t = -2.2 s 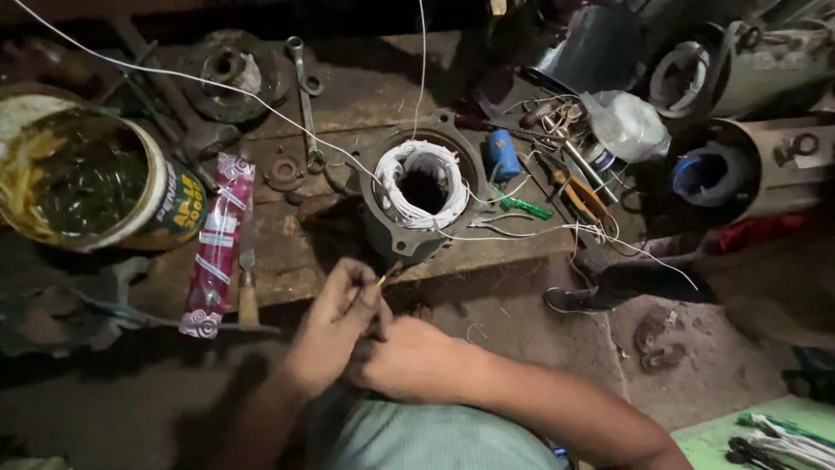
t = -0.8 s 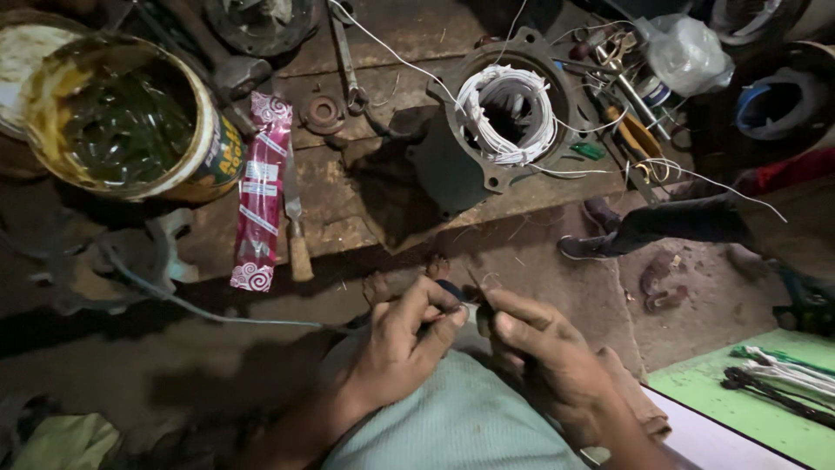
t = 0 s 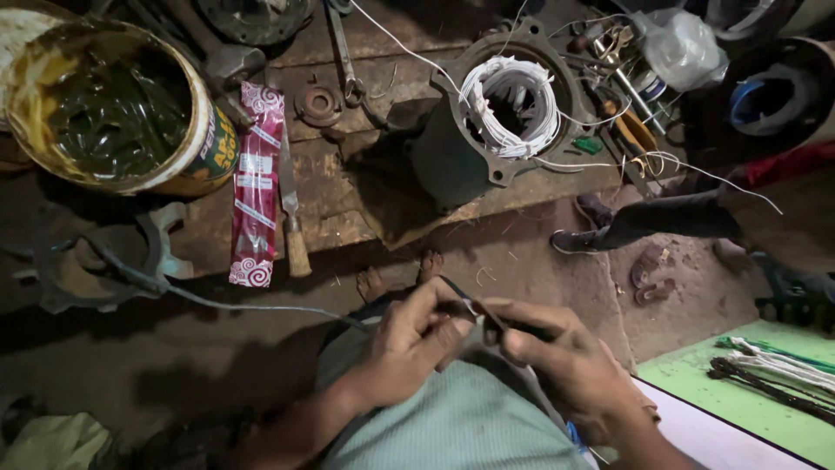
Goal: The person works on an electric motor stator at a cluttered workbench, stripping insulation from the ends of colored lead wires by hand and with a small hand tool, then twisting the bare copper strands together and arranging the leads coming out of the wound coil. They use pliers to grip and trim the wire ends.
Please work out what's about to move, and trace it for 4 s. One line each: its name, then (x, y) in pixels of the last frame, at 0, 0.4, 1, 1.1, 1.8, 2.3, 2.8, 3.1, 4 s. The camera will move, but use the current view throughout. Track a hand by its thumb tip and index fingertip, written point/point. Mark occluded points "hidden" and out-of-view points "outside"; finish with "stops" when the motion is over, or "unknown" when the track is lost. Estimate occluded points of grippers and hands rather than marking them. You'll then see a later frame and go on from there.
grey cable with red, yellow and blue lead wires: (465, 308) (459, 299) (433, 307) (400, 288) (454, 313) (429, 292) (438, 300) (460, 302) (426, 272)
small knife blade: (488, 315) (488, 265) (477, 277) (475, 280) (462, 295) (464, 289) (466, 283) (474, 288) (533, 188)
left hand: (458, 318)/(457, 314) (445, 304)/(445, 306) (432, 315)/(430, 313) (406, 285)/(404, 290) (450, 319)/(439, 311) (419, 305)/(414, 304) (434, 308)/(426, 307) (455, 312)/(447, 306) (424, 283)/(418, 285)
right hand: (520, 336)/(498, 307) (512, 301)/(504, 261) (541, 338)/(539, 315) (546, 327)/(538, 299) (494, 333)/(468, 309) (567, 337)/(543, 289) (489, 317)/(458, 280) (505, 327)/(474, 301) (534, 195)/(538, 176)

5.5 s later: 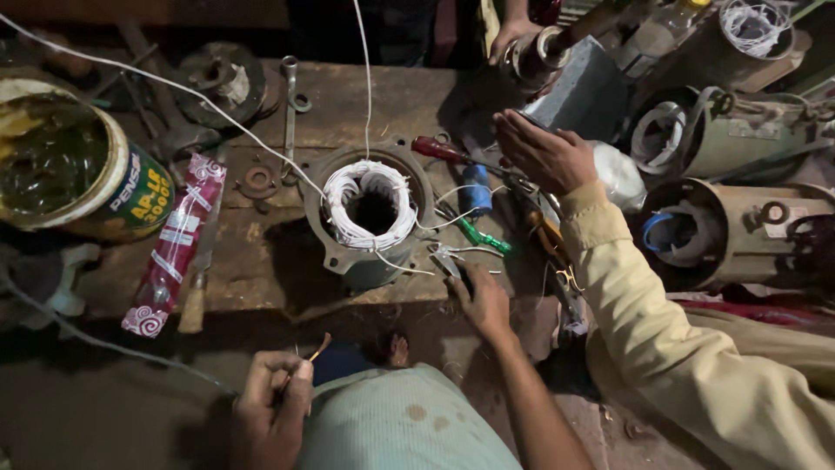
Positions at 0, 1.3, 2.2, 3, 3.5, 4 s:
grey cable with red, yellow and blue lead wires: (312, 358) (295, 344) (286, 343) (299, 331) (299, 348) (313, 361)
small knife blade: (449, 265) (458, 275) (466, 279) (386, 315) (316, 346) (362, 322)
left hand: (304, 371)/(301, 372) (287, 353)/(284, 356) (277, 350)/(275, 349) (288, 337)/(295, 341) (296, 356)/(298, 351) (293, 365)/(301, 373)
right hand: (446, 271)/(453, 253) (444, 267)/(457, 249) (448, 262)/(468, 243) (391, 392)/(397, 344) (330, 375)/(326, 347) (378, 357)/(380, 313)

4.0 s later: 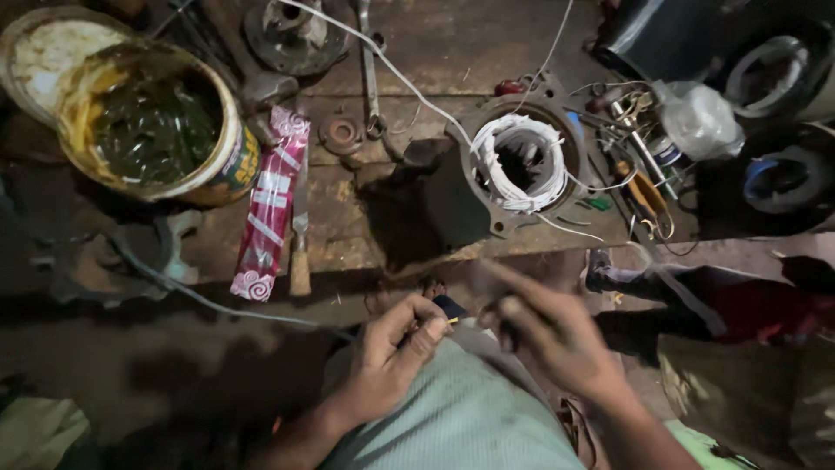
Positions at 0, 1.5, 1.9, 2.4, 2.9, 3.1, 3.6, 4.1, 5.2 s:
grey cable with red, yellow and blue lead wires: (450, 321) (437, 302) (436, 302) (470, 351) (446, 295) (454, 311) (423, 307) (446, 308) (425, 343)
small knife blade: (485, 281) hidden (446, 277) (483, 324) (466, 315) (463, 305) (461, 302) (458, 300) (442, 314)
left hand: (435, 326)/(437, 332) (428, 312)/(448, 296) (422, 307)/(432, 299) (439, 346)/(436, 344) (436, 309)/(438, 303) (444, 321)/(439, 306) (427, 323)/(423, 307) (439, 340)/(442, 310) (406, 337)/(403, 331)
right hand: (513, 314)/(499, 271) (493, 303)/(487, 275) (461, 321)/(454, 265) (543, 341)/(517, 303) (494, 361)/(474, 302) (480, 331)/(456, 297) (737, 326)/(705, 259) (488, 338)/(465, 319) (482, 338)/(466, 311)

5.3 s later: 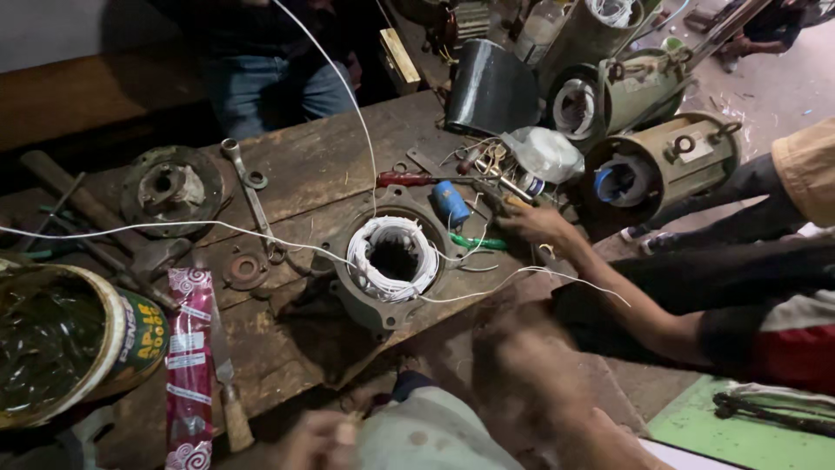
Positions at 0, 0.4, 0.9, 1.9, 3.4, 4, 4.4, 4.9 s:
grey cable with red, yellow and blue lead wires: (352, 420) (364, 398) (332, 428) (290, 427) (398, 381) (375, 385) (374, 394) (366, 413)
small knife blade: (390, 397) (404, 359) (422, 309) hidden (441, 360) (463, 344) (453, 370) outside
left hand: (338, 427)/(340, 422) (360, 404)/(363, 383) (345, 412)/(350, 386) (311, 404)/(304, 383) (389, 393)/(385, 381) (370, 397)/(369, 383) (374, 401)/(371, 383) (369, 418)/(370, 394)
right hand: (481, 366)/(470, 350) (420, 393)/(393, 367) (437, 340)/(422, 292) (525, 349)/(540, 320) (438, 364)/(427, 347) (432, 362)/(432, 357) (423, 373)/(431, 350) outside/(379, 436)

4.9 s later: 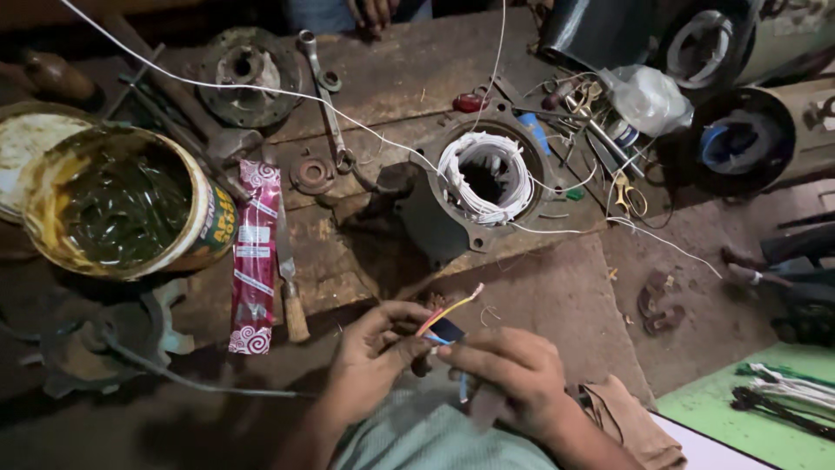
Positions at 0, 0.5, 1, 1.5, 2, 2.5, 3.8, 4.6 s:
grey cable with red, yellow and blue lead wires: (427, 333) (423, 359) (402, 343) (396, 336) stops
small knife blade: (484, 406) (462, 393) (453, 367) (449, 361) (450, 359) (453, 359) (439, 371) (450, 366)
left hand: (424, 339)/(426, 317) (392, 332)/(399, 320) (391, 315)/(399, 312) (384, 316)/(388, 310) (384, 312)/(390, 308) (392, 308)/(395, 304) stops
right hand: (455, 397)/(444, 355) (464, 392)/(441, 371) (457, 377)/(443, 345) (451, 374)/(432, 349) (444, 371)/(428, 346) (447, 367)/(430, 344) (446, 379)/(445, 373) (436, 379)/(432, 362)

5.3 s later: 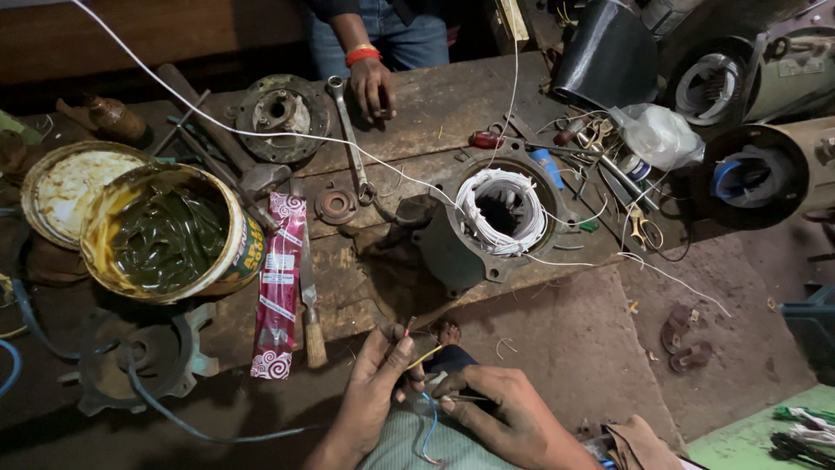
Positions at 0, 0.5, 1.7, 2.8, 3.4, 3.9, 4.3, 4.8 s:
grey cable with red, yellow and blue lead wires: (414, 367) (412, 368) (440, 351) (461, 370) (454, 373) (422, 369) (407, 367) (405, 367)
small knife blade: (463, 397) (463, 399) (504, 368) (538, 363) (541, 283) (538, 260) (546, 273) hidden
left hand: (405, 341)/(411, 339) (406, 344)/(410, 342) (429, 328)/(428, 325) (445, 343)/(440, 341) (442, 343)/(438, 342) (410, 347)/(407, 345) (394, 347)/(392, 343) (391, 347)/(389, 341)
right hand: (447, 410)/(441, 391) (448, 412)/(442, 393) (487, 379)/(480, 370) (526, 377)/(519, 366) (521, 278)/(522, 265) (524, 231)/(522, 256) (531, 233)/(526, 261) (536, 231)/(524, 254)

